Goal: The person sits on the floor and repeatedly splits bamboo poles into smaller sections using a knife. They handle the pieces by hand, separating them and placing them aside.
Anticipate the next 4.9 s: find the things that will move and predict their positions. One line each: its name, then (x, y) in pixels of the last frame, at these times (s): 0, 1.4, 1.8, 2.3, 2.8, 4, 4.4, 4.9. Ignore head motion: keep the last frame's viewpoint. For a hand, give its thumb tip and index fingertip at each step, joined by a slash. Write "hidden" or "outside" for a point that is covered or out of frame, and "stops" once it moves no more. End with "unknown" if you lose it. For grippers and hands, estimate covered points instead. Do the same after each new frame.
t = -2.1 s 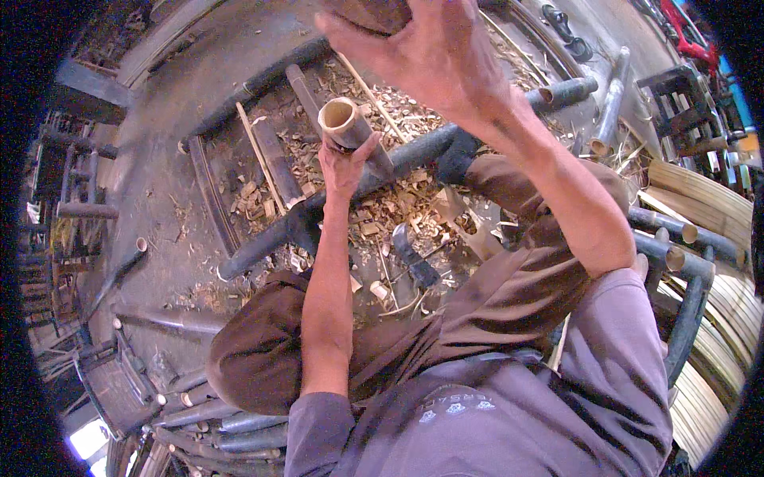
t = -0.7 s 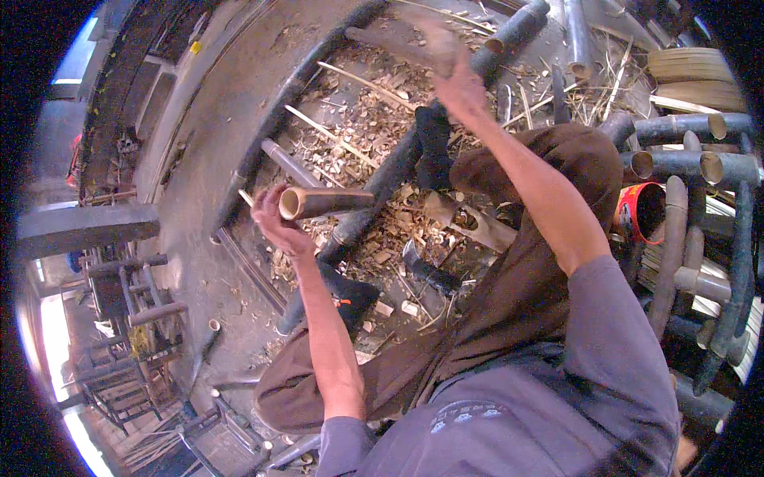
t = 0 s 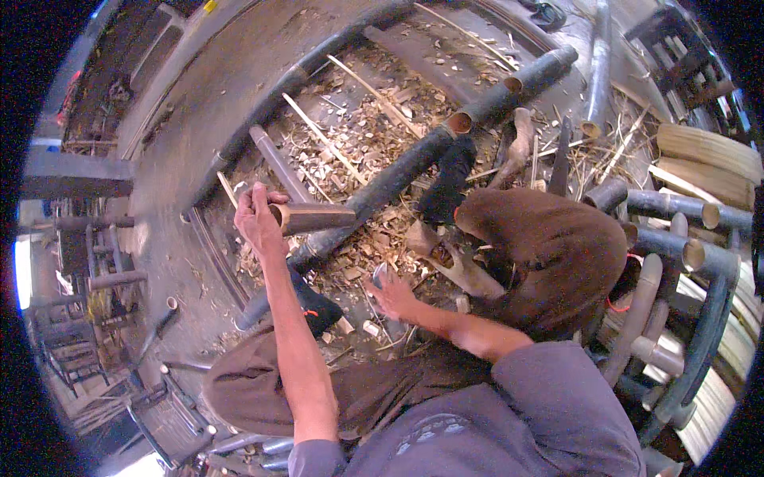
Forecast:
short purplish bamboo tube: (310, 218) (313, 213) (313, 214) (300, 222) (304, 214) (351, 195) (377, 285) (420, 329)
black-handled gouge chisel: (384, 279) (386, 215) (381, 217) (388, 282) (404, 290) stops
left hand: (258, 183)/(268, 188) (262, 182)/(270, 186) (263, 185)/(271, 188) (251, 184)/(271, 182) (243, 204)/(287, 199) (178, 175)/(204, 163) (241, 204)/(249, 204) (340, 239)/(315, 226)
right hand: (378, 304)/(366, 282) (375, 204)/(379, 205) (372, 202)/(377, 203) (372, 260)/(384, 259) (317, 173)/(303, 194) (333, 180)/(324, 198) (346, 246)/(368, 264) (363, 261)/(377, 262)

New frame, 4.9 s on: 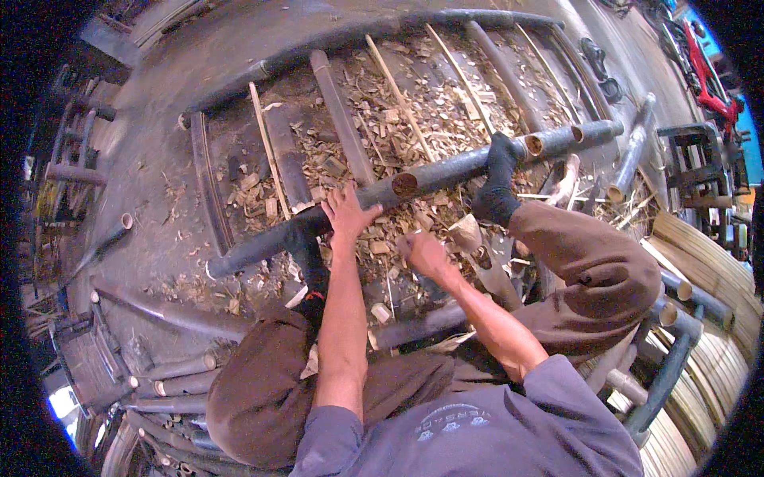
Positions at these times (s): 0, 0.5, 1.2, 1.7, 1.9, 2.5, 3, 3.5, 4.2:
thin bamboo measuring stick: hidden hidden (561, 120) (557, 141) (554, 138) (558, 136) (558, 136) (512, 107) (361, 199)
left hand: (371, 208)/(349, 184) (376, 226)/(350, 194) (458, 154)/(447, 144) (538, 150)/(534, 153) (537, 145)/(529, 150) (533, 142)/(526, 149) (536, 141)/(530, 149) (427, 161)/(420, 154) (320, 214)/(292, 194)
right hand: (396, 239)/(406, 244) (370, 148)/(380, 144) (569, 127)/(566, 121) (569, 144)/(566, 141) (565, 141)/(561, 137) (570, 136)/(568, 131) (571, 140)/(568, 134) (543, 117)/(542, 114) (404, 188)/(401, 185)

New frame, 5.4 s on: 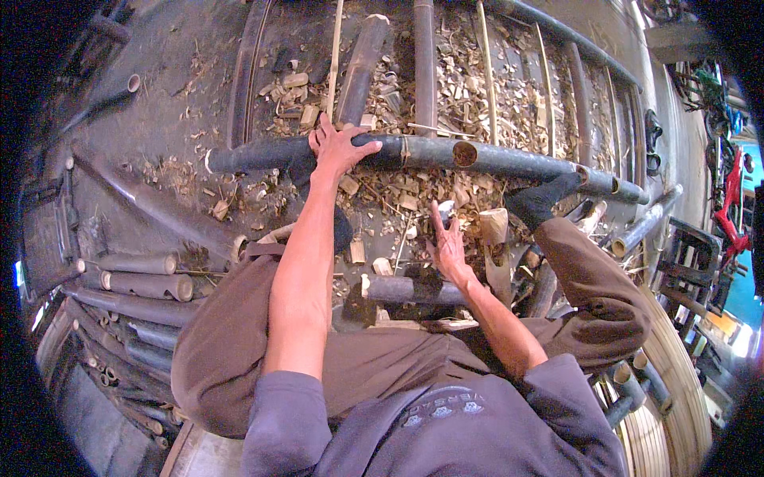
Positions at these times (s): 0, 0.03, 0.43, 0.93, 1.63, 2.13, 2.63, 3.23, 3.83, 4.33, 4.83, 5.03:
black-handled gouge chisel: (443, 238) (443, 238) (400, 188) (393, 181) (466, 148) (503, 165) (523, 185) (524, 232) (483, 248) (470, 251) (469, 256) (465, 256)
short dark bamboo tube with a scraped patch: (362, 72) (362, 72) (362, 72) (362, 72) (362, 72) (362, 72) (362, 72) (418, 59) (403, 67) (443, 59) (445, 92) (440, 98)
ladder-like bamboo frame with socket holes: (501, 160) (501, 160) (501, 160) (501, 160) (517, 166) (547, 169) (562, 175) stops
left hand: (380, 147)/(363, 129) (380, 147)/(362, 129) (380, 146)/(362, 130) (378, 148)/(361, 128) (331, 93)/(325, 101) (384, 96)/(382, 112) (466, 131)/(430, 100) (447, 48)/(403, 29) (448, 67)/(415, 41) (484, 59)/(461, 41) (478, 84)/(439, 64) (471, 91)/(437, 70)
right hand: (430, 241)/(440, 202) (429, 241)/(442, 202) (397, 167)/(404, 162) (383, 159)/(394, 158) (453, 152)/(461, 147) (492, 160)/(501, 157) (526, 139)/(535, 142) (530, 207)/(520, 204) (485, 222)/(475, 226) (467, 230)/(464, 230) stops

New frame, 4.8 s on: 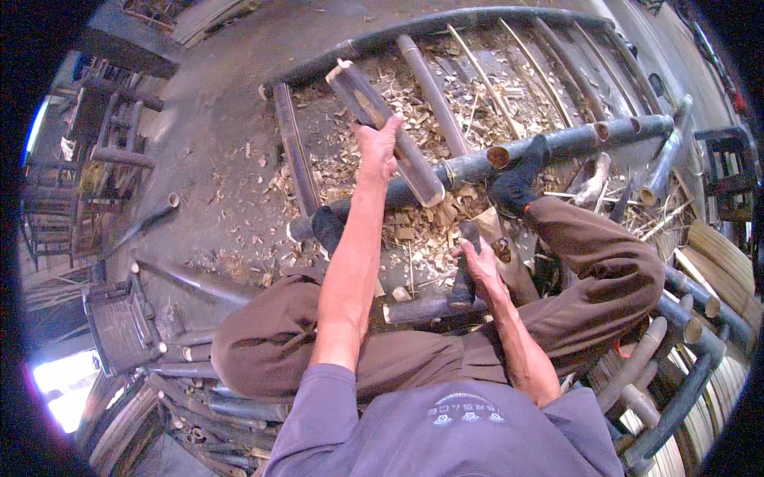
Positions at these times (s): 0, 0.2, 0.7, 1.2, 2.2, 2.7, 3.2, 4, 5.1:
black-handled gouge chisel: (467, 262) (462, 263) (462, 263) (462, 264) (460, 263) (414, 221) (432, 241) (452, 229) (375, 126)
short dark bamboo tube with a scraped patch: (386, 134) (384, 140) (365, 94) (397, 123) (394, 128) (399, 126) (398, 120) (318, 139) (318, 139)
left hand: (400, 115)/(370, 115) (398, 124)/(372, 120) (399, 97)/(375, 85) (429, 136)/(403, 116) (424, 140)/(395, 119) (432, 137)/(399, 120) (427, 149)/(399, 132) (464, 204)/(473, 179) (393, 132)/(383, 132)
right hand: (463, 240)/(463, 241) (457, 241)/(458, 241) (458, 241)/(458, 241) (459, 242)/(458, 240) (455, 241)/(455, 242) (415, 208)/(418, 215) (420, 232)/(429, 233) (466, 229)/(478, 214) (570, 186)/(594, 188)

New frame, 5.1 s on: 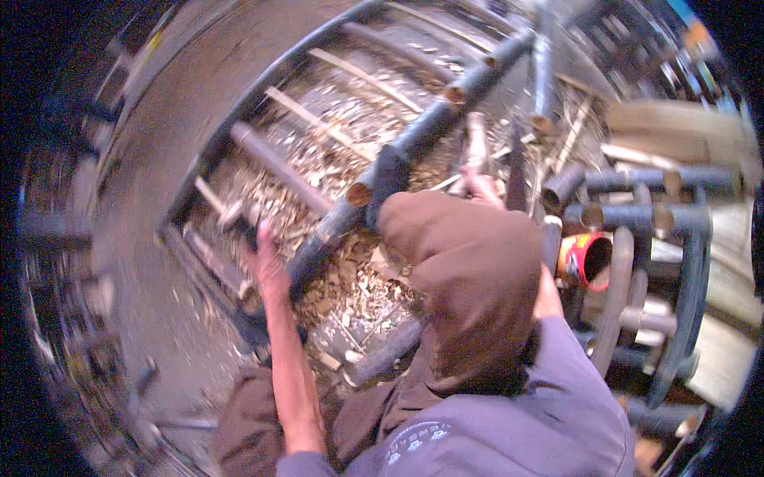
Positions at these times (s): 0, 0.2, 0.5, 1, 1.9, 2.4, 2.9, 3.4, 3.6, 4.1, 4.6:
curved wooden mallet: (477, 153) (507, 124) (627, 107) (423, 181) (398, 180) (393, 190) (240, 192) (221, 240) (226, 240) (220, 312) (174, 330)
black-handled gouge chisel: (248, 231) (340, 200) (366, 226) (353, 224) (350, 222) (347, 211) (261, 290) (275, 291) (275, 289) (286, 284) (291, 281)
left hand: (262, 230)/(260, 229) (355, 199)/(339, 193) (384, 231)/(363, 218) (372, 229)/(353, 215) (366, 228)/(349, 211) (358, 203)/(337, 198) (265, 281)/(255, 282) (281, 280)/(273, 282) (282, 277)/(274, 279) (294, 269)/(278, 267) (300, 271)/(281, 267)
right hand: (461, 172)/(488, 158) (538, 151)/(545, 144) (650, 123)/(630, 114) (533, 212)/(531, 209) (415, 229)/(420, 204) (413, 235)/(421, 204) (283, 257)/(274, 190) (266, 294)/(237, 238) (269, 297)/(246, 238) (236, 325)/(205, 308) (194, 345)/(155, 328)

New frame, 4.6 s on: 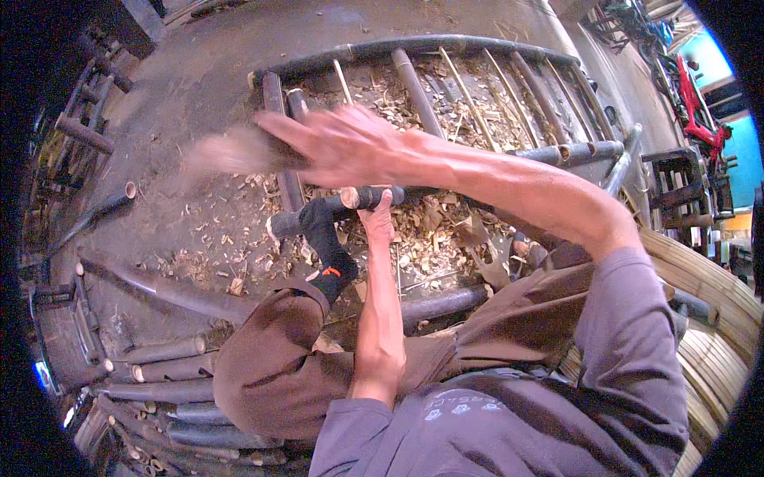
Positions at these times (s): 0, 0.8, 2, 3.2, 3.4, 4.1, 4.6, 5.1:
curved wooden mallet: (245, 153) (375, 183) (584, 171) (498, 174) (473, 158) (463, 135) (436, 123) (367, 85)
black-handled gouge chisel: (372, 197) (378, 206) (458, 175) (375, 137) (353, 172) (361, 186) stops
left hand: (391, 191)/(368, 179) (393, 197)/(381, 192) (467, 189)/(461, 168) (402, 140)/(389, 134) (374, 166)/(361, 163) (377, 183)/(367, 177) (381, 186)/(375, 183) (383, 184)/(370, 176)
right hand: (302, 171)/(270, 117) (435, 211)/(415, 164) (547, 211)/(571, 205) (486, 211)/(503, 196) (467, 207)/(493, 180) (467, 193)/(494, 155) (452, 183)/(476, 139) (402, 148)/(421, 87)

